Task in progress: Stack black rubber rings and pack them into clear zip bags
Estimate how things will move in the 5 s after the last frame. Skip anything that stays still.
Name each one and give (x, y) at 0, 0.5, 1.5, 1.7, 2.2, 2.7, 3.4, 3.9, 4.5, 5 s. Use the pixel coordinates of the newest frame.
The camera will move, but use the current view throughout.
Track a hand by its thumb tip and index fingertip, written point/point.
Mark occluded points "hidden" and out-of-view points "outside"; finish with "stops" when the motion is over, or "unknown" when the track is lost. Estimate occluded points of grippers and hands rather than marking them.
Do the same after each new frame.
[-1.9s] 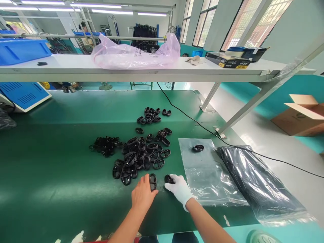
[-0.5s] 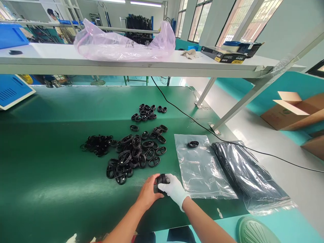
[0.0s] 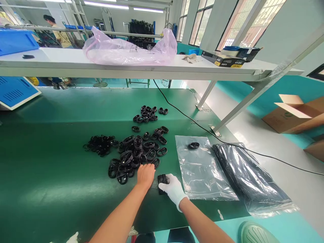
black oval rubber ring: hidden hidden hidden (152, 178) (154, 186) hidden hidden hidden hidden hidden
black oval rubber ring: hidden hidden hidden hidden (143, 162) (143, 162) (144, 174) hidden hidden hidden
left hand: (154, 170)/(154, 171) (156, 179)/(161, 175) (147, 183)/(156, 168) (149, 189)/(154, 172) (157, 198)/(157, 176) (159, 196)/(159, 174) (145, 184)/(146, 182) (144, 185)/(149, 167) (156, 195)/(156, 173) (126, 165)/(126, 163)

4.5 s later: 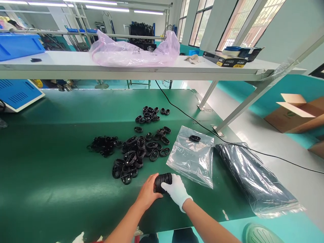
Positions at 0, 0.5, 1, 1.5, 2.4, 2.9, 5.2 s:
clear zip bag: (192, 156) (192, 156) (192, 156) (192, 156) (192, 156) (192, 156) (201, 153)
left hand: (160, 195)/(159, 173) (129, 165)/(129, 163) (137, 191)/(146, 190) (147, 196)/(152, 176) (152, 197)/(153, 175) (158, 199)/(155, 179) (185, 166)/(187, 168)
right hand: (164, 183)/(168, 177) (159, 185)/(167, 177) (160, 185)/(167, 176) (160, 184)/(168, 176) (157, 187)/(172, 171) (165, 179)/(171, 169) unknown

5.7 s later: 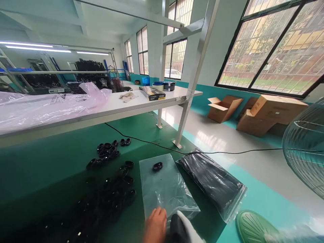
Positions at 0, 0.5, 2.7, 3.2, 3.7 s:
stack of black rubber rings: hidden (193, 231) (162, 178) (171, 177) (171, 177)
clear zip bag: (165, 189) (167, 193) (176, 197) (175, 199) (181, 195)
left hand: (161, 218)/(166, 219) (171, 224)/(175, 225) (156, 203)/(153, 189) (152, 204)/(154, 191) (154, 204)/(155, 192)

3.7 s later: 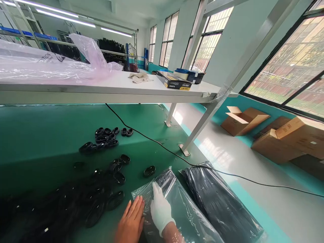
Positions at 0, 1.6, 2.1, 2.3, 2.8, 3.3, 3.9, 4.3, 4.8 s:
clear zip bag: (175, 211) (178, 224) (178, 230) stops
stack of black rubber rings: (149, 171) (149, 171) (149, 171) (142, 185) hidden hidden hidden outside outside
left hand: (141, 216)/(146, 201) (142, 203)/(145, 195) (141, 190)/(142, 187) (140, 189)/(141, 187) outside outside outside outside outside
right hand: (150, 206)/(151, 198) (171, 241)/(165, 221) unknown

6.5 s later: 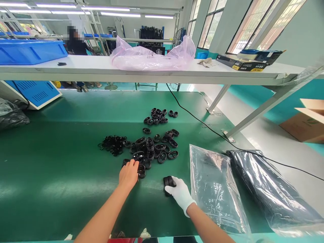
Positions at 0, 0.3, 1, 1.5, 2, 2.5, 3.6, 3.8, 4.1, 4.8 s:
black oval rubber ring: hidden hidden hidden hidden (141, 170) (141, 170) (153, 184) (155, 186) hidden hidden
left hand: (137, 173)/(138, 165) (159, 186)/(153, 180) (169, 196)/(168, 175) (170, 196)/(169, 175) (156, 197)/(159, 173) (163, 198)/(162, 176) (152, 178)/(154, 174) (155, 179)/(155, 175) (151, 199)/(158, 179) (165, 193)/(163, 172)

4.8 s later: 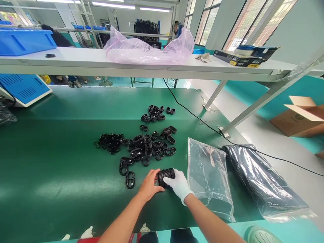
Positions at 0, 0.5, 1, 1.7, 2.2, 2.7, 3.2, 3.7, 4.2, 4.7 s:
black oval rubber ring: (130, 180) (138, 181) (146, 182) (153, 180) hidden hidden hidden hidden hidden hidden
left hand: (163, 190)/(161, 169) (131, 186)/(141, 173) (152, 182)/(144, 178) (156, 192)/(155, 172) (156, 192)/(155, 172) (158, 194)/(155, 175) (161, 197)/(156, 176) (161, 199)/(156, 176) (159, 197)/(156, 176) (153, 194)/(155, 175)
right hand: (166, 178)/(169, 172) (161, 180)/(170, 173) (161, 180)/(170, 173) (162, 180)/(170, 173) (162, 181)/(172, 170) (159, 183)/(174, 166) (164, 185)/(172, 167) (161, 188)/(174, 167) (164, 178)/(172, 168) (158, 188)/(172, 167)

